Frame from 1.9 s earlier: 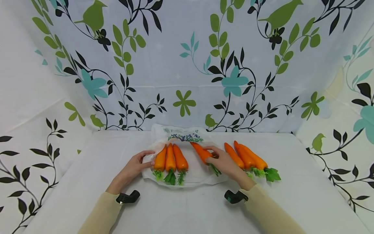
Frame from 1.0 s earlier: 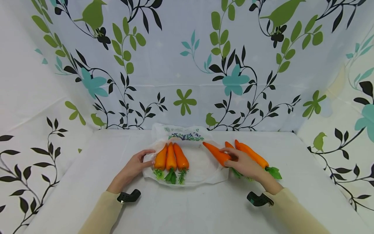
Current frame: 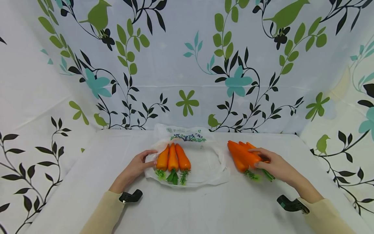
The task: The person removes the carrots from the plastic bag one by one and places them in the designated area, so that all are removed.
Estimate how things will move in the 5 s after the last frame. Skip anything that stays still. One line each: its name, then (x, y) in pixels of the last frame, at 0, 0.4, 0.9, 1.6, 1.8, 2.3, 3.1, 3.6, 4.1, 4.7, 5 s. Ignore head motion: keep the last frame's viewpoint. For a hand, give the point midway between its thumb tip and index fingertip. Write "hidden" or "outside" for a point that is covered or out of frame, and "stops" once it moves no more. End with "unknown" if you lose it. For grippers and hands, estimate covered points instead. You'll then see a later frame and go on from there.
orange toy carrot with green stalks: (245, 153) (260, 149) (270, 147) (275, 150) (274, 152) (270, 154) (266, 156) stops
right hand: (247, 156) (260, 151) (271, 150) (275, 152) (274, 154) (271, 158) (269, 158) (269, 156) (257, 155) (236, 158) (224, 159)

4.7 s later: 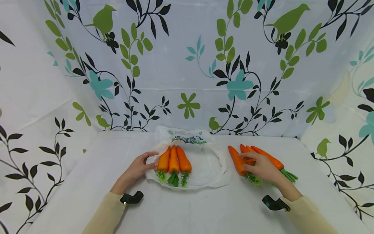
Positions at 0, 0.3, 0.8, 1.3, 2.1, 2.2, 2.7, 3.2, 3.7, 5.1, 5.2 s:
orange toy carrot with feathery leaves: (183, 160) (183, 160) (183, 160) (183, 160) (183, 160) (183, 160) (183, 160) (185, 162) (187, 160) (200, 160) (203, 160)
right hand: (236, 161) (225, 162) (207, 161) (193, 164) (183, 166) (183, 166) (180, 167) (181, 167) (183, 166) (200, 165) (202, 165)

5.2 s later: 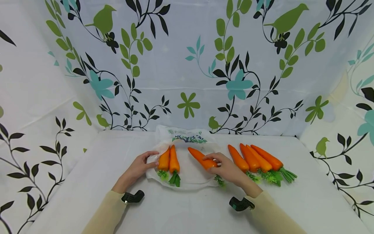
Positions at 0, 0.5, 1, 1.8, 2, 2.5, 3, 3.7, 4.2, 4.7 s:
orange toy carrot with feathery leaves: (203, 159) (218, 157) (235, 154) (266, 147) (273, 148) (280, 153) (281, 157) (280, 160) stops
right hand: (202, 164) (218, 163) (235, 158) (266, 150) (272, 150) (280, 152) (283, 155) (281, 162) (285, 161) (284, 156)

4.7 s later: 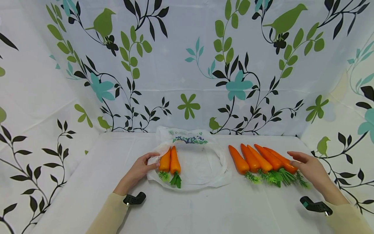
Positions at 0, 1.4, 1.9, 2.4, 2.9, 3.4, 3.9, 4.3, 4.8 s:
orange toy carrot with broad leaves: (174, 161) (174, 161) (174, 161) (174, 161) (174, 161) (175, 161) (178, 160) (180, 160) (187, 159)
right hand: (285, 156) (217, 155) (196, 157) (182, 161) (175, 162) (171, 166) (174, 166) (177, 163) (185, 160)

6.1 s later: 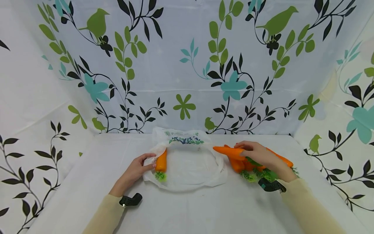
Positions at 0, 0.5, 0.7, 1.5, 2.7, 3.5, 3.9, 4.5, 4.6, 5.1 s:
orange toy carrot with broad leaves: (231, 153) (263, 148) (275, 147) (282, 152) (286, 155) stops
right hand: (233, 150) (268, 146) (278, 146) (286, 152) (292, 153) (259, 148) (227, 151) (188, 157) (183, 158) (165, 162)

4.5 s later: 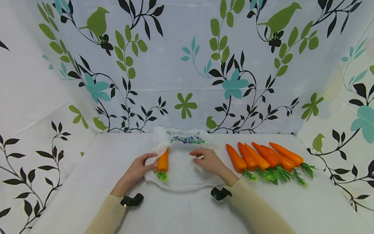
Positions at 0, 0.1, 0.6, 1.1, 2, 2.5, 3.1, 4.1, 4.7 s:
light orange toy carrot with pale leaves: (163, 161) (163, 161) (163, 161) (163, 161) (167, 163) (171, 163) (192, 162) (255, 154) (293, 143)
right hand: (189, 157) (184, 158) (166, 162) (159, 165) (162, 163) (169, 164) (191, 164) (258, 156) (294, 144)

